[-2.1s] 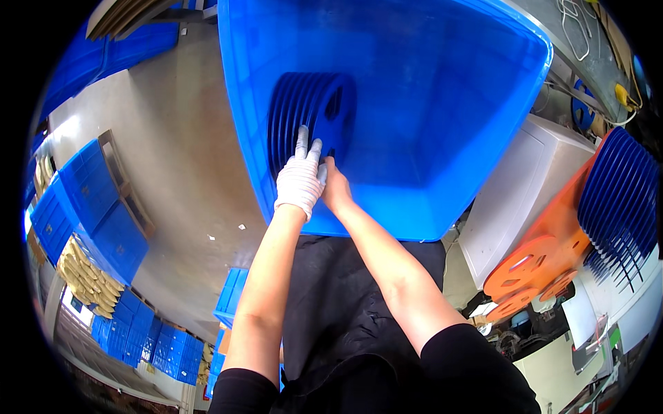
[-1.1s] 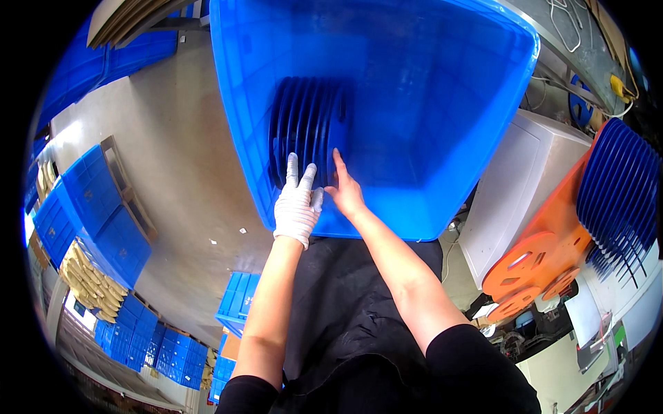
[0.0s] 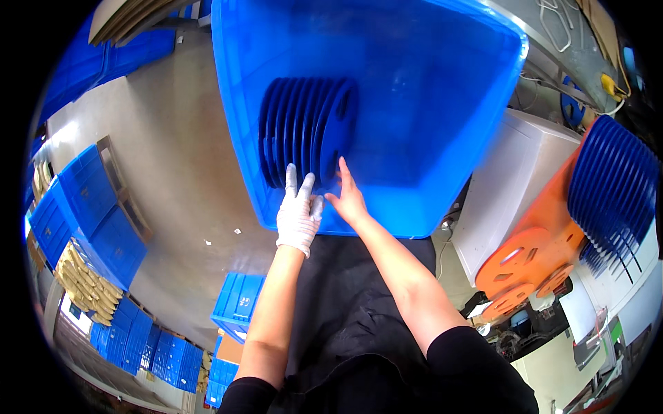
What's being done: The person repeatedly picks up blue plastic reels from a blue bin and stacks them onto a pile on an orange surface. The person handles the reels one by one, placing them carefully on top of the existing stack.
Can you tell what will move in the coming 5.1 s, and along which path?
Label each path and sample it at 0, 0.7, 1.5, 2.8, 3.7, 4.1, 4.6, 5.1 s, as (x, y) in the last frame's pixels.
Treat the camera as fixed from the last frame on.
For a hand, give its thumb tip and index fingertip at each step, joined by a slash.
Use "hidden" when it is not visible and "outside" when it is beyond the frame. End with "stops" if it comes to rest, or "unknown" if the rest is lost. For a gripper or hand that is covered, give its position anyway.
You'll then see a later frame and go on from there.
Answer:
stack of blue plastic reels: (628, 181) (628, 181) (618, 181) (527, 408) outside outside outside (602, 359)
small brown cloth: hidden (330, 271) (331, 300) (312, 255) hidden hidden hidden hidden
left hand: (316, 201)/(313, 179) (333, 286)/(329, 267) (340, 308)/(330, 289) (325, 270)/(324, 239) (339, 221)/(362, 213) (312, 228)/(336, 222) (337, 224)/(353, 223) (353, 260)/(355, 253)
right hand: (327, 197)/(344, 158) (526, 276)/(544, 257) (576, 206)/(581, 180) outside/(461, 407) outside outside outside/(415, 410) (472, 403)/(462, 374)

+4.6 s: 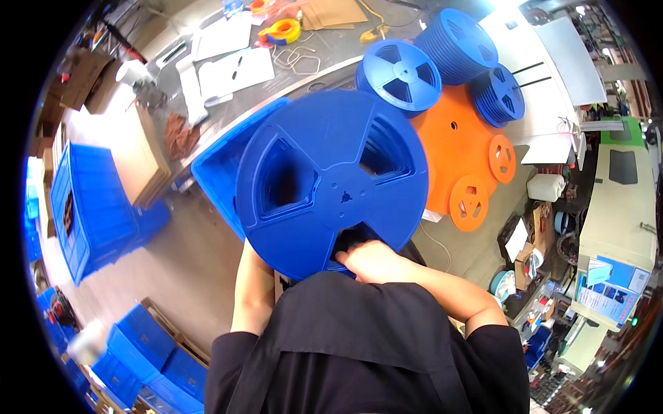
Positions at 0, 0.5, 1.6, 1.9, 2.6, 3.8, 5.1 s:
stack of blue plastic reels: (334, 186) (374, 147) (374, 137) (363, 156) (352, 183) (389, 211) (402, 200)
small bunch of blue plastic reels: hidden hidden hidden hidden hidden (336, 209) (224, 221)
small brown cloth: hidden hidden hidden hidden (239, 208) (314, 273) (276, 272)
left hand: (270, 214)/(282, 215) (290, 228)/(297, 231) (311, 247)/(309, 244) (303, 253)/(302, 245) (246, 216)/(233, 198) (305, 270)/(308, 256) (268, 261)/(261, 252)
right hand: (357, 275)/(346, 260) (359, 222)/(347, 219) (364, 210)/(339, 196) (352, 233)/(342, 222) (449, 226)/(426, 206) (436, 192)/(414, 184) (498, 238)/(486, 230)

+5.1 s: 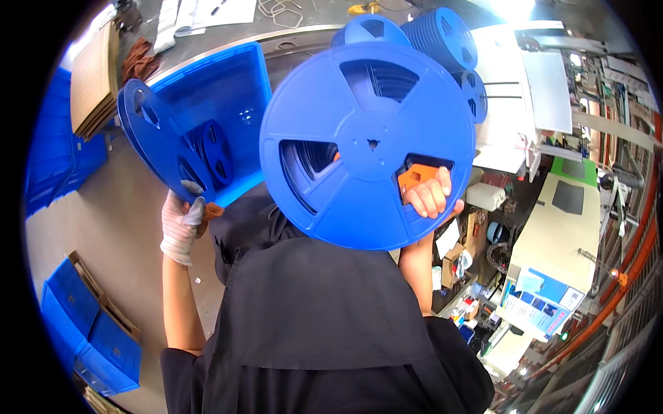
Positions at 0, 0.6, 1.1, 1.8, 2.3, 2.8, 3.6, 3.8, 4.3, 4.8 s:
stack of blue plastic reels: (368, 145) (382, 156) (365, 161) (363, 164) (384, 162) (374, 161) (382, 161) (370, 155) (320, 155) (310, 168)
small bunch of blue plastic reels: (166, 143) (307, 134) (219, 145) (216, 156) (229, 169) (208, 151) (307, 136) (298, 140) (229, 159) (230, 140)
small brown cloth: (210, 212) (201, 223) (193, 233) (198, 246) (199, 241) (256, 230) (228, 231) (222, 231) (209, 231) (212, 195)
left hand: (203, 198)/(198, 186) (280, 224)/(284, 199) (187, 203)/(196, 194) (178, 224)/(190, 208) (174, 210)/(192, 197) (255, 215)/(253, 195) (306, 221)/(300, 199) (305, 214)/(298, 191) (210, 204)/(211, 195) (213, 171)/(213, 170)
right hand: (463, 202)/(450, 193) (427, 142)/(405, 139) (425, 162)/(410, 157) (434, 186)/(420, 180) (444, 211)/(432, 203) (455, 211)/(441, 205) (438, 166)/(423, 164) (423, 142)/(405, 141) (343, 154)/(330, 150) (331, 181)/(325, 180)

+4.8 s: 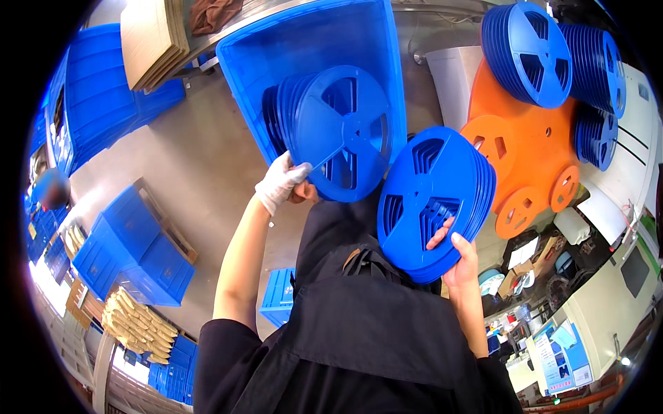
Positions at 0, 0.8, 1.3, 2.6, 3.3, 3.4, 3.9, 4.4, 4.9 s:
stack of blue plastic reels: (435, 204) (404, 189) (443, 199) (526, 250) (507, 253) (509, 263) (519, 234) (519, 234) (531, 239)
small bunch of blue plastic reels: (337, 132) (317, 107) (318, 118) stops
bunch of blue plastic reels: hidden hidden hidden (391, 180) (380, 144) (430, 160) (370, 195) (299, 191) (309, 203)
small brown cloth: (305, 193) (310, 146) (307, 183) (337, 293) (336, 282) (336, 281) (336, 273) (293, 275) (329, 272)
left hand: (309, 164)/(309, 157) (301, 139)/(297, 135) (303, 185)/(307, 164) (339, 271)/(344, 246) (369, 248)/(391, 235) (370, 254)/(393, 241) (330, 256)/(343, 224) (277, 255)/(278, 229) (320, 255)/(320, 228)
right hand: (455, 236)/(447, 223) (427, 238)/(421, 226) (531, 280)/(505, 274) (577, 304)/(561, 292) (588, 311)/(571, 301) (592, 304)/(572, 293) (568, 245)/(550, 220) (568, 307)/(561, 278) (574, 323)/(571, 302)

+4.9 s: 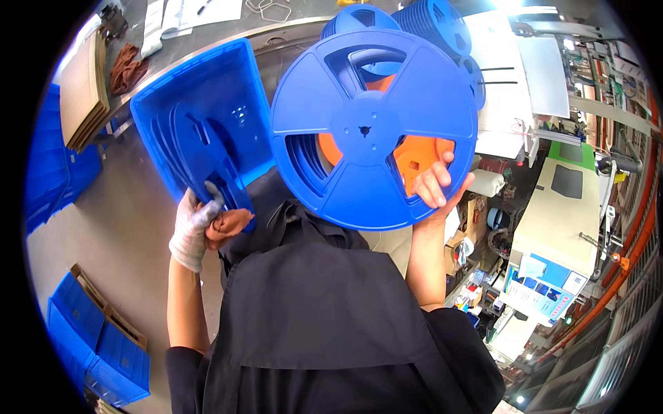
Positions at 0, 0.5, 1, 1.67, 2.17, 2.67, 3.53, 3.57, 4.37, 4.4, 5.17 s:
stack of blue plastic reels: (373, 129) (355, 122) (309, 114) (357, 126) (365, 131) (374, 132) (320, 128) (323, 130) (394, 132) (393, 131) (382, 122)
bunch of blue plastic reels: (202, 164) (249, 122) (253, 117) (187, 185) (189, 185) (203, 150) (274, 132) (271, 136) (185, 175) (185, 175) (218, 158)
small brown cloth: (229, 225) (284, 219) (307, 207) (192, 271) (183, 283) (212, 243) (290, 200) (279, 200) (167, 264) (168, 262) (209, 229)
left hand: (216, 204)/(214, 188) (282, 192)/(285, 170) (315, 172)/(307, 142) (174, 248)/(168, 226) (161, 257)/(158, 231) (197, 217)/(191, 188) (289, 168)/(281, 148) (280, 168)/(272, 150) (146, 233)/(146, 206) (147, 232)/(148, 204) (200, 200)/(197, 176)
right hand: (475, 176)/(447, 153) (439, 157)/(395, 130) (320, 147)/(310, 135) (426, 144)/(400, 130) (447, 164)/(425, 146) (454, 171)/(430, 148) (319, 150)/(308, 144) (323, 147)/(313, 142) (452, 180)/(442, 168) (452, 180)/(442, 168) (449, 166)/(435, 154)

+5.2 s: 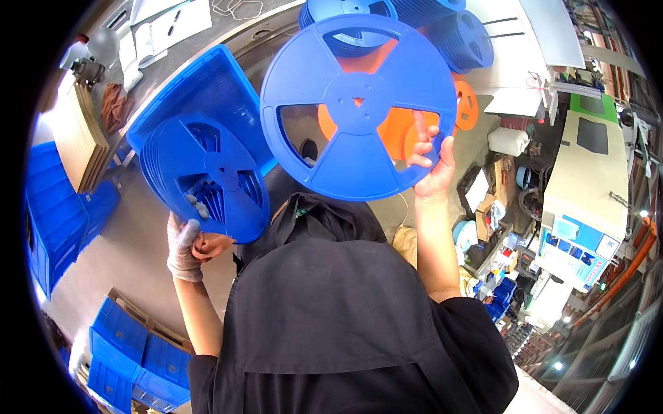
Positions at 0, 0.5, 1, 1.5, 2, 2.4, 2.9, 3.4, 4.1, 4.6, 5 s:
stack of blue plastic reels: (358, 107) (337, 109) (326, 107) (276, 95) (229, 112) (232, 124) (229, 135) (241, 132) (241, 132) (241, 132) hidden
bunch of blue plastic reels: (205, 178) (210, 180) (212, 179) (210, 176) (198, 161) (222, 131) (219, 147) (230, 143) (230, 143) (230, 143) hidden
stack of blue plastic reels: (348, 12) (348, 12) (348, 12) (348, 12) (348, 12) (348, 12) (348, 12) (348, 12) (347, 24) (363, 28) (359, 88)
small brown cloth: (211, 245) (222, 241) (224, 237) (235, 240) (227, 221) (244, 171) (237, 177) (264, 222) (293, 219) (299, 203) (242, 124)
left hand: (195, 223)/(193, 197) (206, 217)/(204, 193) (211, 213)/(207, 192) (222, 218)/(214, 197) (213, 199)/(208, 183) (241, 156)/(235, 148) (228, 169)/(222, 170) (256, 211)/(251, 210) (283, 210)/(277, 210) (302, 204)/(296, 199) (242, 123)/(229, 112)
right hand: (454, 139)/(434, 128) (450, 134)/(426, 125) (439, 115)/(409, 99) (261, 185)/(254, 159) (229, 175)/(224, 150) (247, 149)/(248, 140) (239, 160)/(241, 153) (304, 69)/(308, 50) (327, 59)/(324, 55) (352, 68)/(348, 59) (445, 95)/(426, 96)

